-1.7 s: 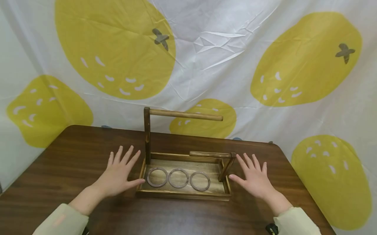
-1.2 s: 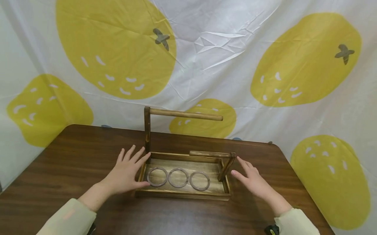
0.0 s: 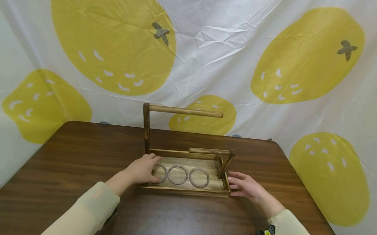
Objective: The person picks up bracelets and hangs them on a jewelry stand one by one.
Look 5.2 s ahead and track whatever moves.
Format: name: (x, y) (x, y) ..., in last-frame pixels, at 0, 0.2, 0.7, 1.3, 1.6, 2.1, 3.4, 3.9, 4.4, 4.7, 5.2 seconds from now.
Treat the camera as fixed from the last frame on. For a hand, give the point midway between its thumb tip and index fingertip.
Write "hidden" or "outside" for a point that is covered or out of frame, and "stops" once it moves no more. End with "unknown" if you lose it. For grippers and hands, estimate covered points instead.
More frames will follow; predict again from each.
translucent pale pink bangle: (157, 174) (157, 174) (156, 173) (157, 172) (157, 169) (161, 164) (170, 156) (174, 154) (180, 152) (183, 151) (186, 151)
left hand: (166, 166) (167, 168) (166, 170) (165, 170) (166, 165) (168, 162) (177, 153) (180, 151) (186, 149) (189, 148) (192, 148)

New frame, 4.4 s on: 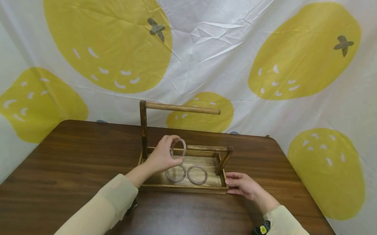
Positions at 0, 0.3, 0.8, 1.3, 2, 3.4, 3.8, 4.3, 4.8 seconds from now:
translucent pale pink bangle: (178, 149) (180, 149) (184, 148) (186, 149) (191, 149) (197, 151) (200, 152) (207, 153) (213, 153)
left hand: (184, 147) (186, 146) (190, 146) (192, 146) (195, 146) (201, 147) (203, 149) (210, 151) (214, 152)

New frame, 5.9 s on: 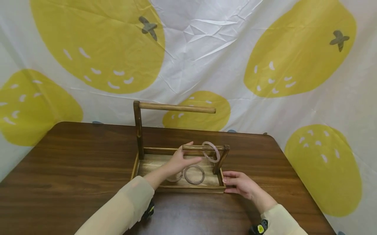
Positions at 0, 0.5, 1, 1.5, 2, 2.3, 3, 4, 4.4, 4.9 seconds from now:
translucent pale pink bangle: (173, 172) (173, 172) (173, 172) (173, 172) (173, 172) (173, 172) (172, 172) (170, 168) (170, 163) (169, 159)

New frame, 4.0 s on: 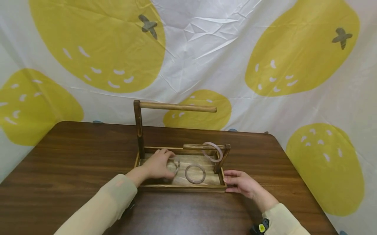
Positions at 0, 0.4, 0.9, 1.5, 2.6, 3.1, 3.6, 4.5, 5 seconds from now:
translucent pale pink bangle: (171, 167) (170, 163) (170, 159) (170, 156) (170, 152) (170, 151) (172, 150) (177, 147) (182, 147)
left hand: (178, 162) (177, 160) (177, 156) (177, 153) (176, 149) (177, 148) (178, 147) (183, 144) (187, 143)

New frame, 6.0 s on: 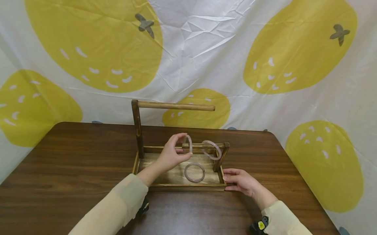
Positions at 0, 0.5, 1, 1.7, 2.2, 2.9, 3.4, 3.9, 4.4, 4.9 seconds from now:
translucent pale pink bangle: (187, 145) (188, 145) (191, 146) (194, 147) (197, 148) (201, 148) (204, 149) stops
left hand: (192, 142) (194, 142) (194, 143) (197, 144) (200, 145) (203, 146) (205, 145) (205, 145) (197, 145) (189, 144)

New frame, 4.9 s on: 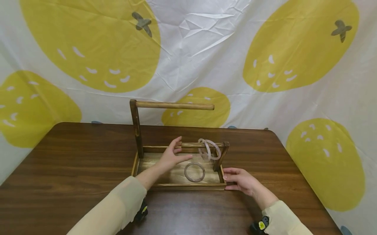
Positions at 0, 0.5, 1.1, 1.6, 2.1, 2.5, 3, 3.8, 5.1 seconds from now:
translucent pale pink bangle: (194, 172) (194, 172) (194, 172) (194, 172) (194, 172) (194, 172) (194, 172) (187, 170) (178, 160)
left hand: (188, 144) (187, 147) (190, 160) (194, 163) (199, 166) (201, 167) (201, 170) (194, 167) (184, 157)

